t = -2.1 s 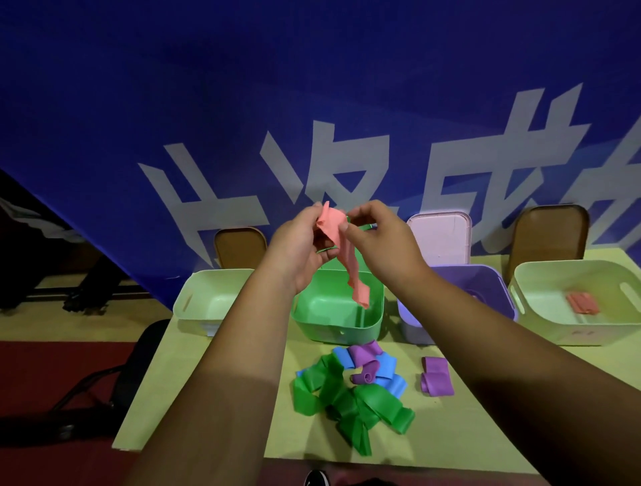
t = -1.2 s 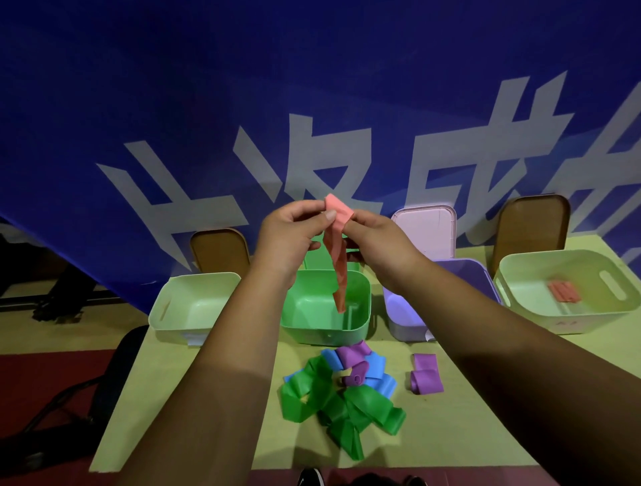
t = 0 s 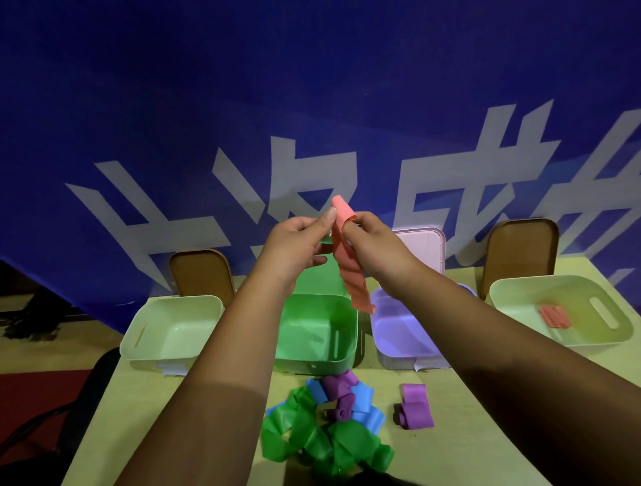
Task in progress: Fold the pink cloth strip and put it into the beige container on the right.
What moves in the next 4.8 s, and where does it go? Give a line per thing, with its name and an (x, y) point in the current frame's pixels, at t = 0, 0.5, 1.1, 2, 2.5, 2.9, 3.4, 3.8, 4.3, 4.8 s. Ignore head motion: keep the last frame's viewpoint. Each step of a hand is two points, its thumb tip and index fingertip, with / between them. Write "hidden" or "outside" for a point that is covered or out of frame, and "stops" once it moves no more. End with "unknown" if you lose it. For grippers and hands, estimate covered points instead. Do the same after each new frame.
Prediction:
pink cloth strip: (349, 256) (328, 278) (333, 344) (308, 312) (317, 319) (290, 280) (253, 269) (246, 264) (257, 265) (288, 253)
left hand: (332, 210)/(332, 227) (324, 231)/(331, 253) (302, 288)/(299, 284) (292, 278)/(292, 293) (294, 263)/(297, 260) (271, 244)/(279, 229) (244, 208)/(251, 194) (237, 215)/(236, 205) (248, 200)/(250, 198) (268, 191)/(271, 194)
right hand: (345, 217)/(341, 220) (331, 233)/(328, 244) (376, 272)/(371, 267) (328, 288)/(325, 294) (311, 259)/(307, 273) (296, 252)/(297, 266) (265, 225)/(259, 225) (254, 214)/(249, 218) (270, 208)/(266, 204) (295, 203)/(286, 203)

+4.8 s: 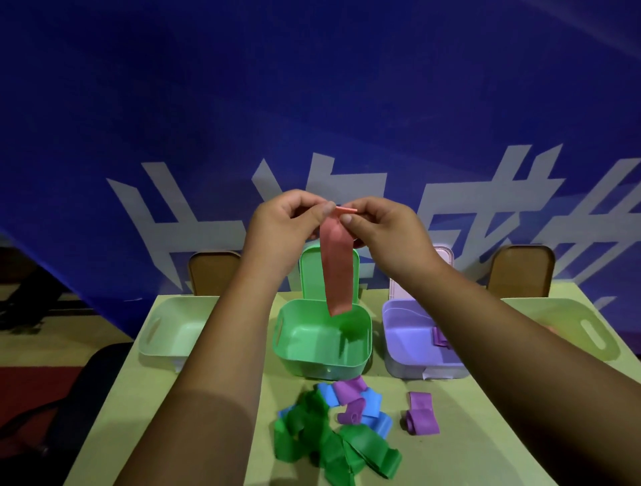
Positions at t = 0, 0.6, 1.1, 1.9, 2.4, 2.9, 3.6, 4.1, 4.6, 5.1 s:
pink cloth strip: (338, 261) (355, 270) (357, 271) (367, 266) (373, 269) (369, 255) (369, 248) (379, 260) (374, 253) (383, 251)
left hand: (326, 204)/(328, 207) (350, 214)/(349, 213) (351, 222)/(352, 214) (359, 223)/(354, 210) (368, 220)/(358, 207) (364, 221)/(357, 202) (362, 217)/(356, 204) (362, 215)/(354, 207) (366, 216)/(357, 204) (372, 214)/(362, 209)
right hand: (347, 217)/(339, 216) (365, 212)/(356, 223) (366, 220)/(359, 217) (371, 214)/(365, 213) (376, 216)/(374, 204) (378, 215)/(376, 206) (377, 208)/(377, 202) (379, 212)/(379, 196) (385, 203)/(383, 202) (387, 213)/(385, 198)

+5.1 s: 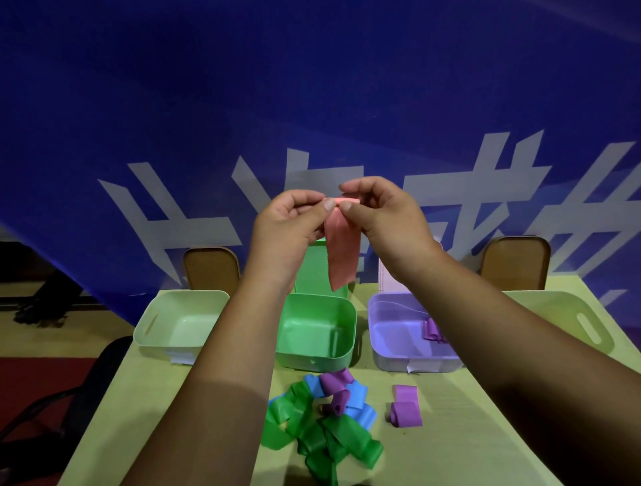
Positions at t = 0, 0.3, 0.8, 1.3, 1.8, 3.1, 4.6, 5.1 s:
left hand: (329, 206)/(322, 202) (328, 212)/(323, 200) (334, 209)/(330, 205) (330, 212)/(325, 200) (327, 210)/(325, 197) (329, 219)/(326, 212) (334, 217)/(334, 211) (328, 230)/(329, 213)
right hand: (345, 206)/(343, 190) (345, 202)/(345, 199) (350, 210)/(348, 194) (349, 198)/(348, 194) (344, 195)/(342, 198) (346, 211)/(346, 202) (349, 212)/(350, 204) (347, 217)/(346, 215)

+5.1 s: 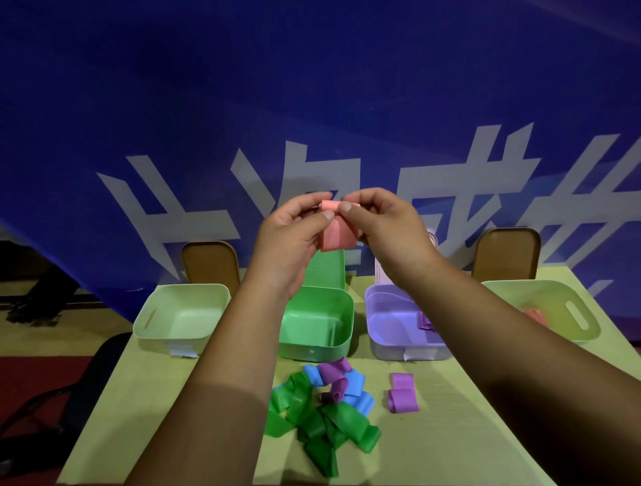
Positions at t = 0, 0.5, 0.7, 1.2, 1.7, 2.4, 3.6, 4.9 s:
pink cloth strip: (339, 225) (336, 227) (335, 224) (332, 218) (329, 218) (316, 223) (486, 246) (524, 314)
left hand: (328, 218)/(328, 202) (327, 219)/(329, 203) (325, 223)/(326, 205) (319, 210)/(324, 201) (324, 223)/(325, 208) (315, 227)/(313, 210) (476, 243)/(477, 243) (525, 308)/(522, 309)
right hand: (346, 205)/(345, 203) (346, 209)/(345, 208) (345, 210)/(344, 207) (337, 227)/(343, 217) (323, 234)/(337, 214) (317, 244)/(324, 224) (495, 257)/(486, 249) (572, 287)/(569, 282)

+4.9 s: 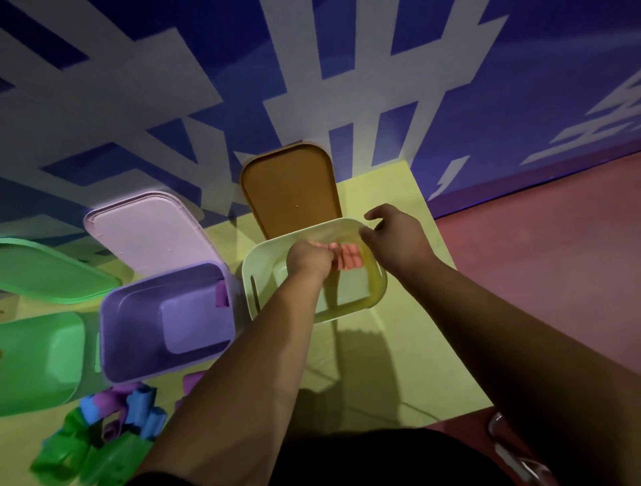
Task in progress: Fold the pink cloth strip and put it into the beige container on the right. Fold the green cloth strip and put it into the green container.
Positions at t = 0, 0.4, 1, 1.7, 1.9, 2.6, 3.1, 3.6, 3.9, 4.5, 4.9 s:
green cloth strip: (60, 449) (60, 449) (60, 449) (60, 449) (60, 449) (60, 449) (60, 449) (76, 433) (51, 453) outside outside
left hand: (336, 248)/(330, 253) (327, 254)/(328, 259) (331, 254)/(326, 262) (262, 257)/(267, 258) (178, 279)/(185, 278) outside (35, 451)/(39, 438) (78, 450)/(75, 429) (61, 454)/(55, 443) outside outside
right hand: (365, 225)/(369, 214) (363, 224)/(362, 225) (368, 228)/(371, 218) (288, 246)/(286, 239) (209, 276)/(212, 278) outside (53, 438)/(59, 442) (77, 432)/(53, 460) (57, 466)/(57, 439) outside outside

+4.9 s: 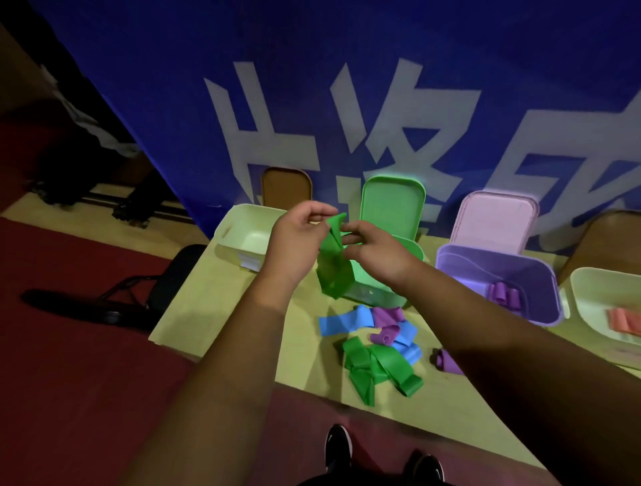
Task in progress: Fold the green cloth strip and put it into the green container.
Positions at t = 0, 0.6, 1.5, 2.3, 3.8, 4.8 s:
green cloth strip: (335, 258) (323, 227) (334, 225) (346, 203) (414, 186) (488, 166)
left hand: (324, 225)/(334, 212) (311, 159)/(328, 153) (301, 155)/(306, 171) (336, 167)/(340, 162) (403, 119)/(409, 104) (475, 99)/(482, 80)
right hand: (347, 253)/(341, 232) (330, 217)/(320, 199) (325, 175)/(308, 184) (355, 183)/(328, 170) (415, 145)/(409, 152) (488, 111)/(486, 111)

